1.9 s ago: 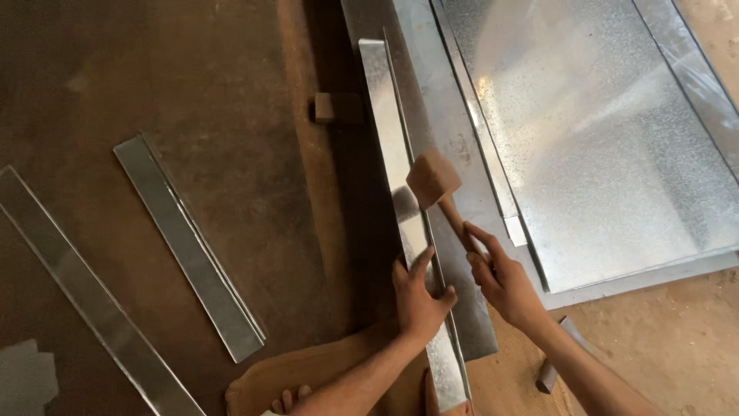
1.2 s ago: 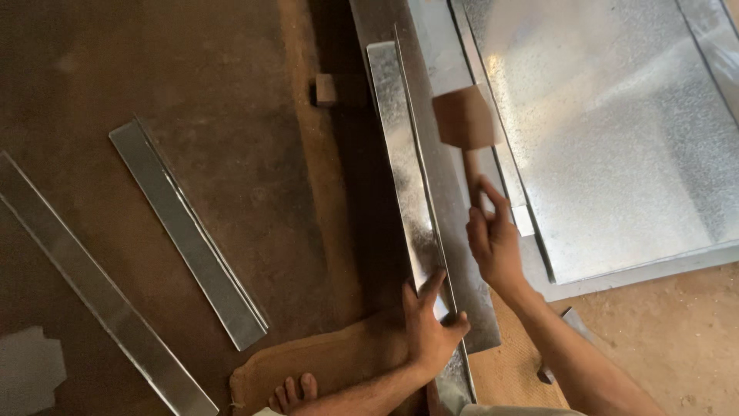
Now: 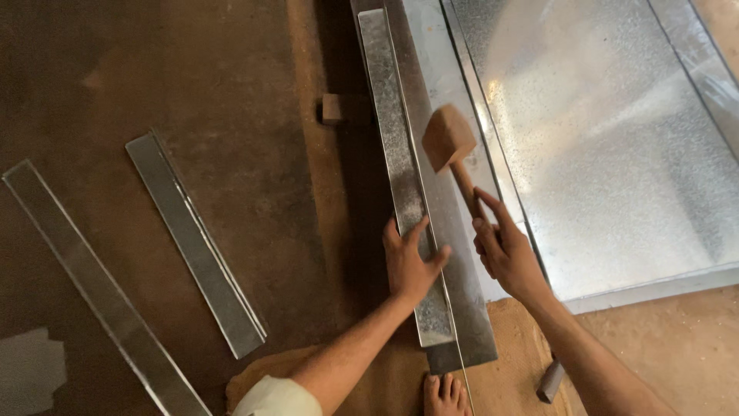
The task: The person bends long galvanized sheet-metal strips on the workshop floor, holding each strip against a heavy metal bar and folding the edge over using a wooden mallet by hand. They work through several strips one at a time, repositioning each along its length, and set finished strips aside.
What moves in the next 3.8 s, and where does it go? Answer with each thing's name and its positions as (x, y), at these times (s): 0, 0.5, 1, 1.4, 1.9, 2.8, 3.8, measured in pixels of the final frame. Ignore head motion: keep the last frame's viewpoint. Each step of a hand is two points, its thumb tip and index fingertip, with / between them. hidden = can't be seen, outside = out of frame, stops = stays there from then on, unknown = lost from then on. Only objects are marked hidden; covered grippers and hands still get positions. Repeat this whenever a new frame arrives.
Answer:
long galvanized strip with wire in its edge: (404, 179) (399, 172) (403, 201) (408, 223) (409, 223) (402, 160) (409, 174)
wooden mallet: (453, 150) (450, 162) (460, 188) (440, 159) (438, 140) (446, 186) (490, 248)
left hand: (453, 257)/(425, 222) (446, 284)/(427, 247) (451, 315)/(434, 275) (459, 349)/(439, 304) (454, 339)/(437, 296) (459, 309)/(410, 260) (463, 305)/(414, 253)
right hand: (479, 228)/(476, 196) (471, 235)/(477, 198) (481, 267)/(488, 229) (459, 239)/(459, 208) (460, 215)/(458, 187) (470, 266)/(468, 233) (507, 324)/(512, 290)

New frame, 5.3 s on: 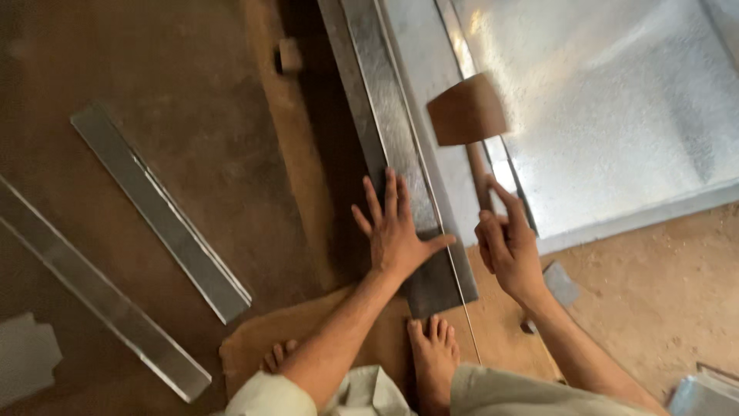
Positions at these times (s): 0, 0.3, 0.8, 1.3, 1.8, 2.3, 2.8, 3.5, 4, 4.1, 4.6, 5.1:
long galvanized strip with wire in its edge: (391, 110) (383, 87) (372, 84) (380, 85) (388, 114) (394, 129) (391, 126) (401, 171) (392, 189) (387, 189) (394, 212) (394, 212)
wooden mallet: (471, 125) (489, 150) (416, 115) (442, 116) (487, 189) (486, 192) (457, 128) (462, 169) (589, 194) (447, 207) (510, 206) (457, 214)
left hand: (455, 240)/(396, 179) (451, 235)/(394, 176) (422, 223)/(371, 179) (446, 238)/(389, 180) (452, 239)/(396, 184) (450, 240)/(415, 222) (454, 259)/(420, 243) (465, 323)/(444, 300) (367, 150)/(351, 141) (365, 158)/(352, 153) (376, 186)/(366, 182) (354, 146)/(353, 147)
right hand: (483, 215)/(487, 181) (491, 241)/(499, 213) (436, 189)/(432, 169) (461, 196)/(463, 161) (489, 268)/(496, 230) (494, 273)/(499, 235) (473, 219)/(477, 181) (481, 246)/(485, 208) (537, 274)/(559, 233) (495, 285)/(495, 249) (507, 286)/(511, 247) (498, 302)/(495, 265)

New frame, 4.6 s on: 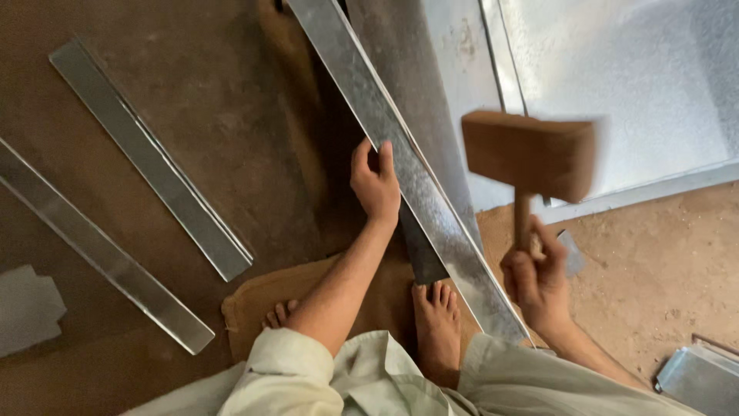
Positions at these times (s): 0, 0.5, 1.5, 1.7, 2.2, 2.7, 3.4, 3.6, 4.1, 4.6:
long galvanized strip with wire in its edge: (404, 173) (404, 173) (417, 185) (418, 185) (421, 179) (421, 173) (420, 160) (421, 167) (423, 171) (414, 195)
wooden mallet: (529, 170) (470, 178) (454, 145) (445, 133) (445, 94) (450, 27) outside outside (433, 56) (516, 167)
left hand: (387, 144)/(376, 141) (365, 100)/(363, 101) (361, 79)/(360, 79) (365, 83)/(362, 94) (356, 49)/(352, 60) (359, 50)/(355, 53) (366, 52)/(361, 60) (366, 56)/(361, 61) (364, 50)/(359, 57) (312, 30)/(259, 6)
right hand: (518, 253)/(525, 213) (506, 268)/(506, 231) (487, 231)/(486, 194) (485, 212)/(488, 175) (477, 186)/(475, 151) (462, 124)/(462, 88) (445, 83)/(441, 52) (442, 88)/(441, 55) (461, 148)/(465, 110) (510, 271)/(514, 267)

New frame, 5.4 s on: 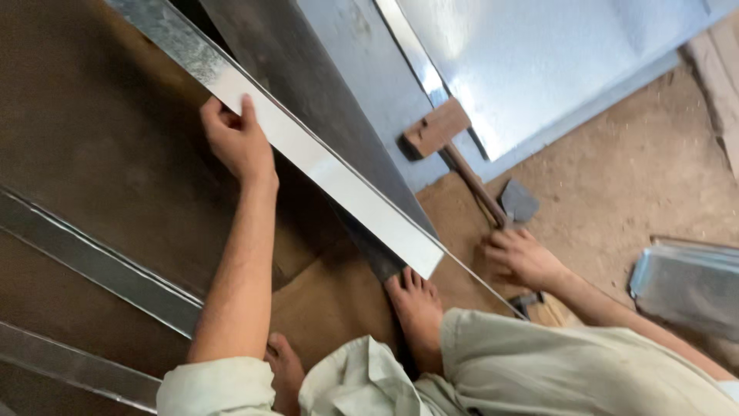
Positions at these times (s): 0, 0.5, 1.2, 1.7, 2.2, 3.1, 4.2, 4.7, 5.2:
long galvanized strip with wire in its edge: (283, 133) (306, 124) (321, 136) (314, 123) (323, 143) (313, 121) (333, 159) (312, 126) (344, 161)
wide-bladed steel chisel: (515, 209) (553, 243) (411, 186) (374, 111) (427, 137) (438, 192) (474, 204) (428, 207) (429, 193)
left hand: (264, 109)/(243, 107) (282, 91)/(252, 68) (296, 92)/(268, 62) (295, 88)/(269, 60) (295, 90)/(268, 62) (297, 89)/(273, 61) (294, 92)/(269, 65) (313, 114)/(282, 92) (310, 108)/(278, 84)
right hand: (488, 271)/(486, 255) (552, 235)/(557, 224) (411, 161)/(409, 163) (426, 68)/(376, 108) (470, 113)/(403, 133) (484, 172)/(424, 171) (505, 209)/(447, 198) (462, 205)/(418, 188) (480, 170)/(430, 183)

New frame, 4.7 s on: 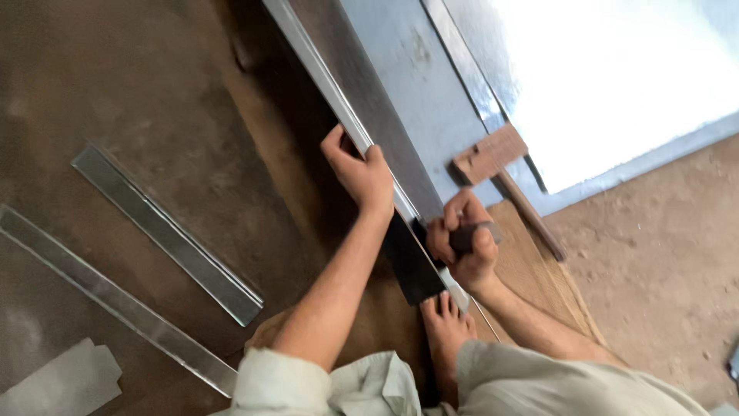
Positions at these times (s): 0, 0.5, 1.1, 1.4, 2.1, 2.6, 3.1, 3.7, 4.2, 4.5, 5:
long galvanized strip with wire in its edge: (367, 148) (394, 183) (387, 186) (389, 188) (384, 181) (377, 183) (380, 179) (390, 163) (398, 183) (393, 178) (390, 166)
wide-bladed steel chisel: (455, 240) (459, 227) (456, 211) (448, 198) (473, 197) (421, 142) (440, 186) (436, 153) (376, 85) (366, 54) (427, 148)
left hand: (370, 137)/(343, 117) (366, 132)/(340, 110) (334, 109)/(310, 85) (340, 109)/(312, 83) (333, 96)/(306, 66) (330, 96)/(306, 67) (325, 93)/(298, 65) (337, 64)/(298, 38) (322, 51)/(296, 25) stops
right hand: (497, 241)/(458, 217) (519, 207)/(471, 214) (523, 206)/(457, 200) (480, 175)/(437, 182) (579, 204)/(485, 193) (457, 112)/(416, 135) (495, 169)/(447, 183) (457, 133)/(430, 149) (421, 36)/(390, 74) outside/(368, 41) (480, 124)/(435, 147)

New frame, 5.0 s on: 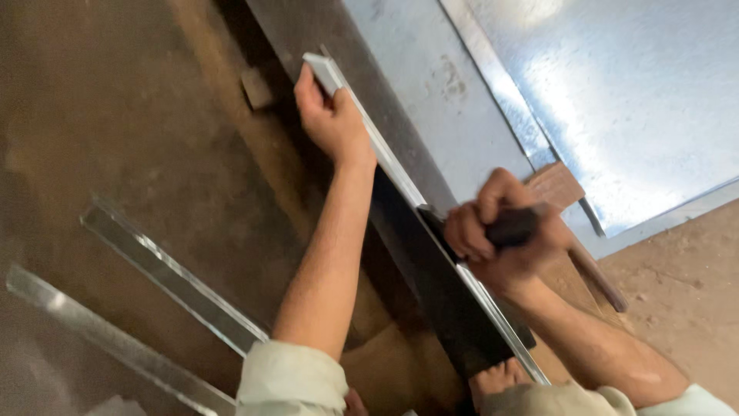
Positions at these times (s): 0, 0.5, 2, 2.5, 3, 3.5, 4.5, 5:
long galvanized strip with wire in its edge: (420, 208) (429, 215) (425, 188) (419, 188) (421, 191) (413, 199) (414, 220) (416, 236)
wide-bladed steel chisel: (485, 230) (429, 149) (368, 19) (365, 41) (395, 67) (400, 92) (411, 155) (419, 195)
left hand: (342, 90)/(311, 60) (330, 51)/(298, 24) (307, 30)/(330, 31) (306, 34)/(322, 33) (310, 53)/(324, 56) (302, 45)/(320, 46) (294, 48)/(285, 22) (335, 130)/(306, 109)
right hand: (560, 217)/(490, 221) (462, 105)/(434, 126) outside/(362, 15) outside/(355, 47) (422, 3)/(383, 65) (425, 18)/(387, 86) (437, 125)/(410, 144) (463, 159)/(420, 173)

